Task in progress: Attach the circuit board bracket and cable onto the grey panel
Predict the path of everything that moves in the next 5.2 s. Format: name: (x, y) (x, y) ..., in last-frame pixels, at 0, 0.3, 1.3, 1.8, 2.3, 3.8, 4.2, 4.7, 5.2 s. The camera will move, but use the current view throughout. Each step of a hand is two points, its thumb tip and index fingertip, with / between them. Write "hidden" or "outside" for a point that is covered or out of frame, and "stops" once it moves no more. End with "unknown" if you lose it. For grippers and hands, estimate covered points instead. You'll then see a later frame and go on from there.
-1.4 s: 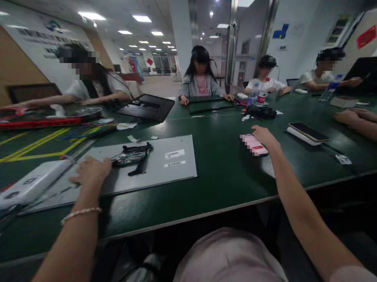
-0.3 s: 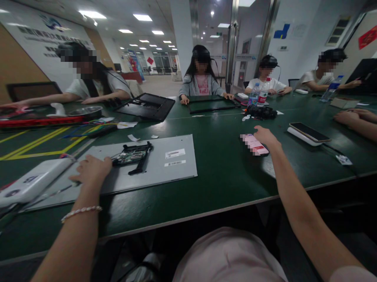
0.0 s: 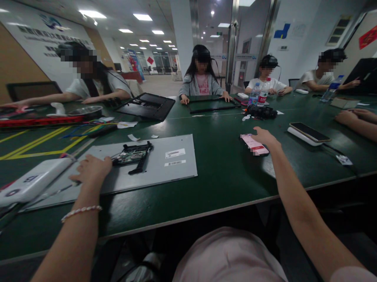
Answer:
grey flat panel: (127, 167) (127, 167) (127, 167) (127, 167) (135, 167) (178, 159) (189, 158) stops
smartphone with pink screen: (254, 144) (255, 144) (262, 142) (262, 142) (262, 142) (271, 141) stops
left hand: (110, 156)/(90, 158) (109, 156)/(89, 159) (110, 155)/(90, 159) (105, 157)/(83, 158) (97, 162)/(77, 167) (154, 157)/(136, 153) (158, 158)/(143, 151) unknown
right hand: (252, 136)/(254, 129) (246, 146)/(249, 130) (217, 151)/(213, 139) (199, 148)/(200, 142) (204, 141)/(202, 144) (259, 137)/(265, 124) (246, 112)/(244, 105) unknown

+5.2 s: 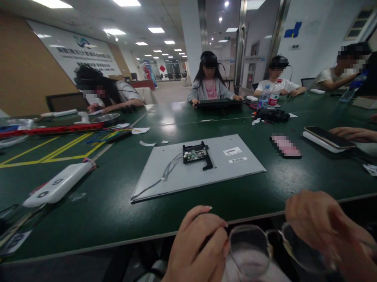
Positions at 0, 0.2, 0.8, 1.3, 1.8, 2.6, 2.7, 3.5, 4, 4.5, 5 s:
grey flat panel: (197, 164) (197, 164) (197, 164) (197, 164) (203, 162) (210, 166) stops
black circuit board bracket with cable: (196, 154) (196, 154) (196, 154) (196, 154) (196, 154) (203, 156) (202, 156) (207, 157) (209, 159) (209, 159) (211, 161)
thin-framed eyeglasses: (274, 243) (264, 216) (322, 159) (323, 163) (324, 168) stops
left hand: (218, 238)/(232, 236) (227, 223)/(234, 217) (163, 177)/(162, 168) (164, 164)/(153, 161) (176, 168)/(165, 162) (194, 145)/(187, 142) (198, 142)/(193, 137) (202, 166)/(201, 142) (202, 170)/(202, 143) unknown
right hand: (374, 265)/(332, 268) (278, 198)/(288, 207) (325, 171)/(328, 167) (300, 166)/(299, 151) (231, 152)/(230, 142) (219, 150)/(218, 141) (215, 151)/(212, 138) (217, 163)/(211, 140) (218, 163)/(213, 142) (220, 164)/(213, 143) (222, 167)/(215, 143)

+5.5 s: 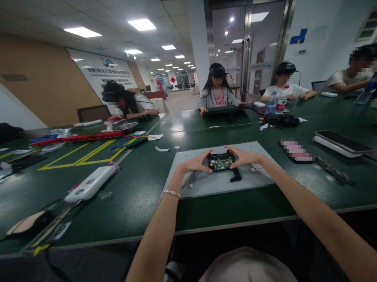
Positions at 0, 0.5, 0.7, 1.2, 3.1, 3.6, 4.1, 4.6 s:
small white tape piece: (177, 147) (177, 147) (177, 147) (177, 147) (174, 152) (189, 151) (205, 151) (222, 150)
left hand: (212, 172)/(213, 149) (210, 173)/(213, 151) (211, 173)/(213, 151) (212, 173)/(212, 151) (210, 167)/(210, 156) unknown
right hand: (231, 169)/(224, 146) (232, 170)/(224, 147) (232, 170)/(225, 147) (233, 169)/(225, 147) (169, 161)/(172, 156) (169, 160)/(170, 157) (208, 142)/(203, 137) (221, 150)/(220, 151)

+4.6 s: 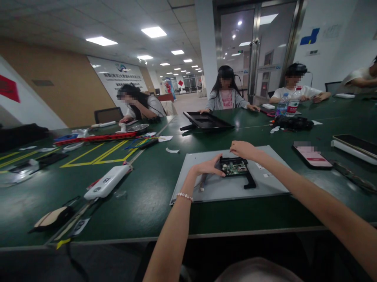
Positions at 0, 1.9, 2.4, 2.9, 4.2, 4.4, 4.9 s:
long white tape strip: (172, 150) (172, 150) (186, 149) (203, 147) (228, 151) (227, 151) (230, 151)
small white tape piece: (233, 152) (231, 159) (231, 159) hidden hidden hidden hidden
right hand: (232, 151)/(231, 152) (169, 163)/(169, 156) (172, 163)/(176, 161) (209, 149)/(202, 146) (236, 159)/(232, 159) stops

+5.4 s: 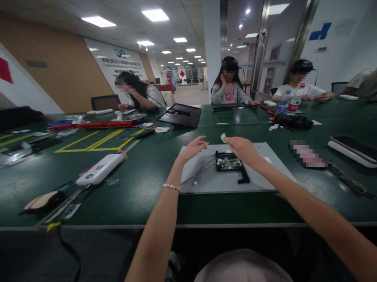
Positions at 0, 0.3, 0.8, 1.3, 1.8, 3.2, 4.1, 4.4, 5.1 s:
long white tape strip: (224, 138) (217, 149) (204, 169) stops
left hand: (208, 146)/(207, 138) (200, 141)/(202, 142) (205, 169)/(204, 166) (205, 172)/(203, 166) (203, 168)/(203, 165) (198, 151)/(192, 143) (198, 151)/(191, 144) (200, 148)/(193, 142) (200, 147)/(193, 142)
right hand: (230, 145)/(223, 141) (214, 165)/(211, 166) (211, 175)/(210, 175) (208, 195)/(208, 181) (209, 199)/(211, 185) (263, 153)/(261, 148) (260, 155)/(259, 147) (261, 154)/(260, 146) (269, 147)/(271, 148)

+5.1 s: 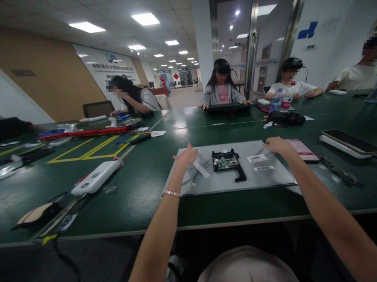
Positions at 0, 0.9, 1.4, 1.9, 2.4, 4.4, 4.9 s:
grey flat panel: (226, 166) (216, 168) (183, 171) (174, 172) stops
black circuit board bracket with cable: (226, 162) (226, 162) (226, 162) (226, 162) (169, 170) (173, 161) (173, 161)
long white tape strip: (201, 169) (201, 169) (201, 169) (201, 169) (201, 169) (176, 140) (178, 143)
left hand: (196, 149)/(190, 145) (202, 148)/(194, 144) (211, 151)/(203, 144) (210, 158)/(202, 148) (198, 166)/(189, 155) (170, 142)/(168, 138) (173, 148)/(174, 146)
right hand: (264, 145)/(267, 145) (257, 149)/(259, 153) (232, 162)/(233, 164) (223, 179)/(219, 167) unknown

